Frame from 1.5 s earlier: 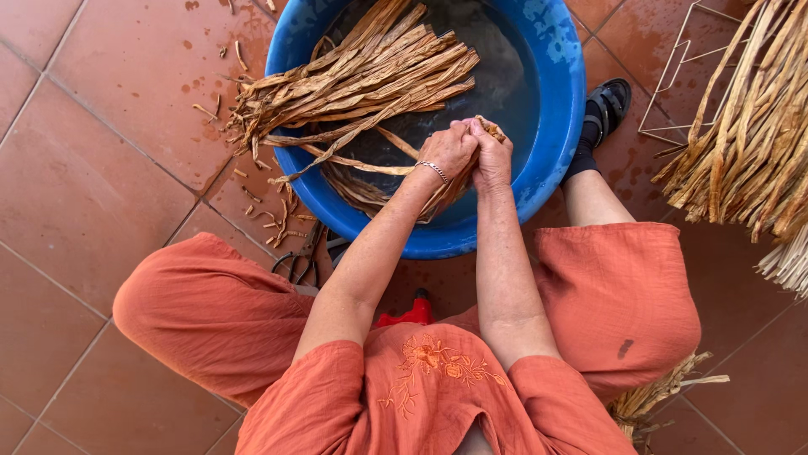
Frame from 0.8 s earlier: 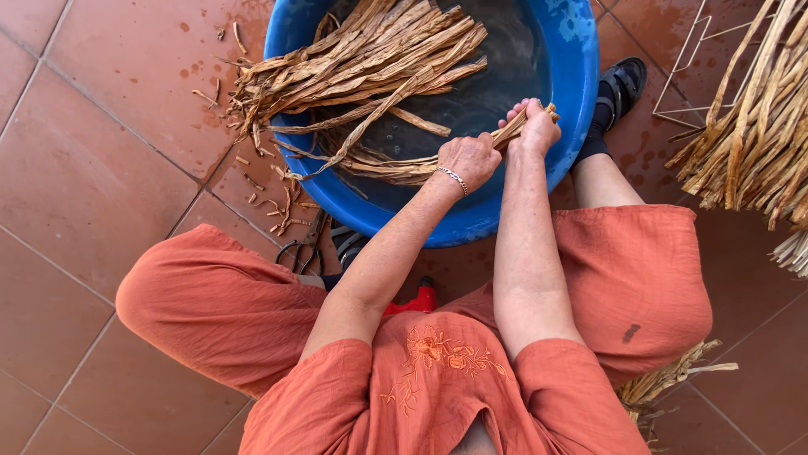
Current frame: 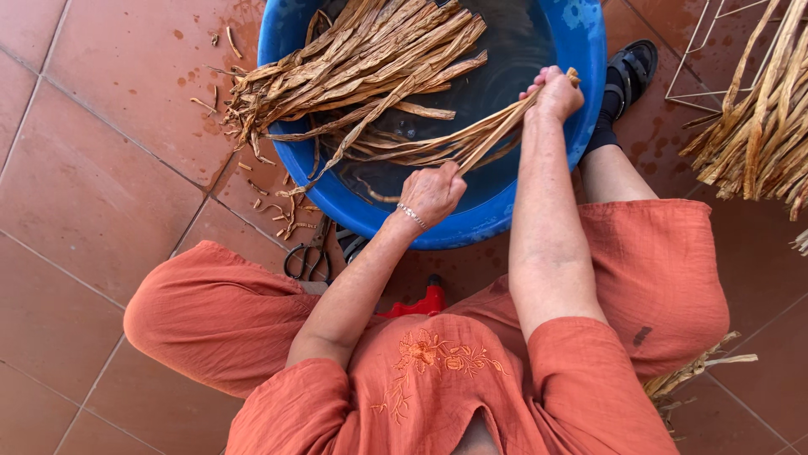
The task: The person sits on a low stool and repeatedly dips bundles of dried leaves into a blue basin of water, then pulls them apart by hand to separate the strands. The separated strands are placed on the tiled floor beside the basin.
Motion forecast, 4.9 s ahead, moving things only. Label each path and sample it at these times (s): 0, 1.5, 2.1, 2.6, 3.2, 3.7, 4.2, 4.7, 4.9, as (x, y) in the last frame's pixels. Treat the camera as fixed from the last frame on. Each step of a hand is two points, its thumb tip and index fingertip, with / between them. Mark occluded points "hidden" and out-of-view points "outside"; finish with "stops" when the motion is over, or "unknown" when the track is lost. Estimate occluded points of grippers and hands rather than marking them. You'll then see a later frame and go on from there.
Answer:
small bunch of dried leaf strands: (461, 142) (437, 200) (472, 187) (472, 177) (479, 149) (483, 149) (484, 146) (444, 194) (447, 193)
dried leaf strand: (417, 110) (413, 101) (444, 83) (396, 147) hidden hidden hidden hidden hidden
dried leaf strand: hidden hidden hidden hidden (407, 126) (407, 126) (407, 126) (429, 134) (438, 137)
left hand: (457, 175)/(451, 179) (364, 188)/(362, 179) (423, 157)/(428, 132) (485, 103)/(485, 112) (474, 140)/(475, 145) (444, 172)/(441, 174) (376, 186)/(376, 179) (421, 144)/(424, 136) (433, 137)/(430, 133)
right hand: (547, 71)/(544, 70) (445, 112)/(453, 113) (490, 96)/(496, 103) (498, 88)/(492, 83) (531, 66)/(529, 74) (571, 53)/(571, 58) (572, 52)/(566, 59) (462, 135)/(472, 133) (472, 125)/(475, 127)

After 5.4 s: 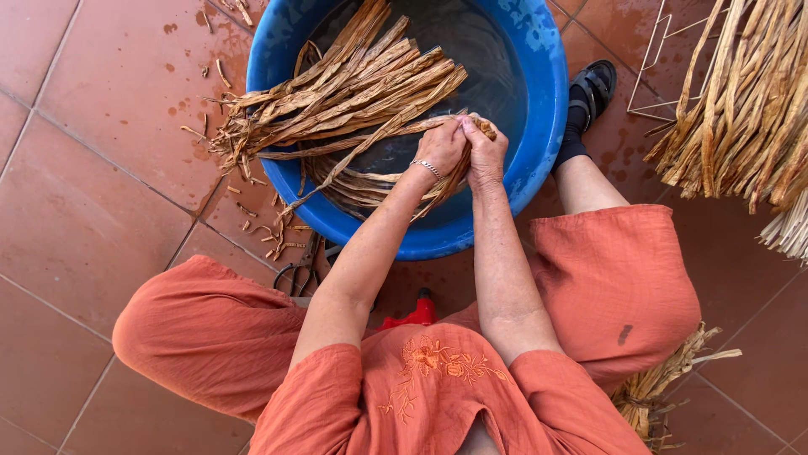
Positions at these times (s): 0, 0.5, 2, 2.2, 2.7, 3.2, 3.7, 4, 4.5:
small bunch of dried leaf strands: (436, 192) (434, 195) (435, 187) (437, 182) (444, 196) (439, 208) (433, 198) (434, 201) (448, 184)
long dried leaf strand: (372, 136) (372, 136) (372, 136) (372, 136) (372, 136) (375, 155) (363, 188) (360, 199) (369, 209)
left hand: (465, 124)/(464, 122) (454, 152)/(448, 157) (376, 223)/(369, 229) (345, 228)/(336, 234) (401, 201)/(401, 175) (411, 196)/(406, 185) (453, 123)/(449, 126) (458, 138)/(457, 153) (436, 174)/(435, 181)
right hand: (467, 119)/(465, 118) (463, 117)/(463, 122) (491, 112)/(491, 114) (498, 112)/(499, 114) (479, 118)/(487, 128) (460, 130)/(466, 130) (459, 110)/(456, 110) (463, 109)/(463, 117) (474, 105)/(476, 113)

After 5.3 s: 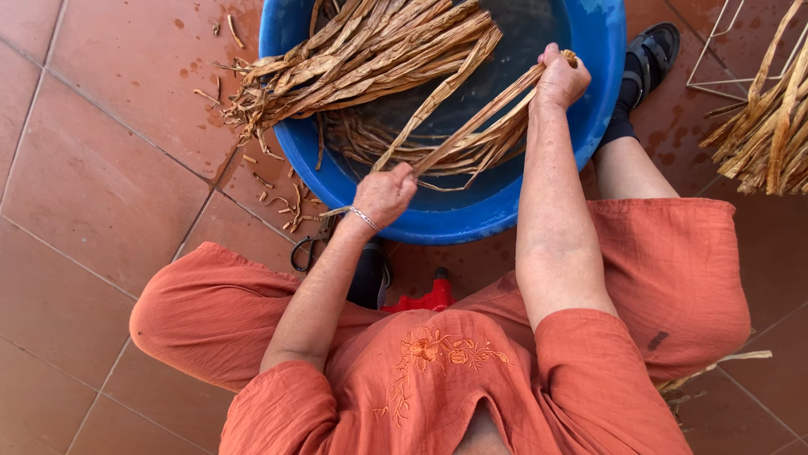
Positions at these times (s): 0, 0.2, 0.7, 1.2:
small bunch of dried leaf strands: (473, 145) (480, 145) (475, 182) (463, 188)
long dried leaf strand: (448, 143) (449, 132) (459, 113) (472, 127)
left hand: (408, 174)/(407, 177) (392, 167)/(389, 167) (422, 146)/(422, 150) (439, 170)/(443, 181)
right hand: (554, 43)/(553, 48) (568, 49)/(563, 56) (497, 101)/(510, 102) (477, 102)/(482, 103)

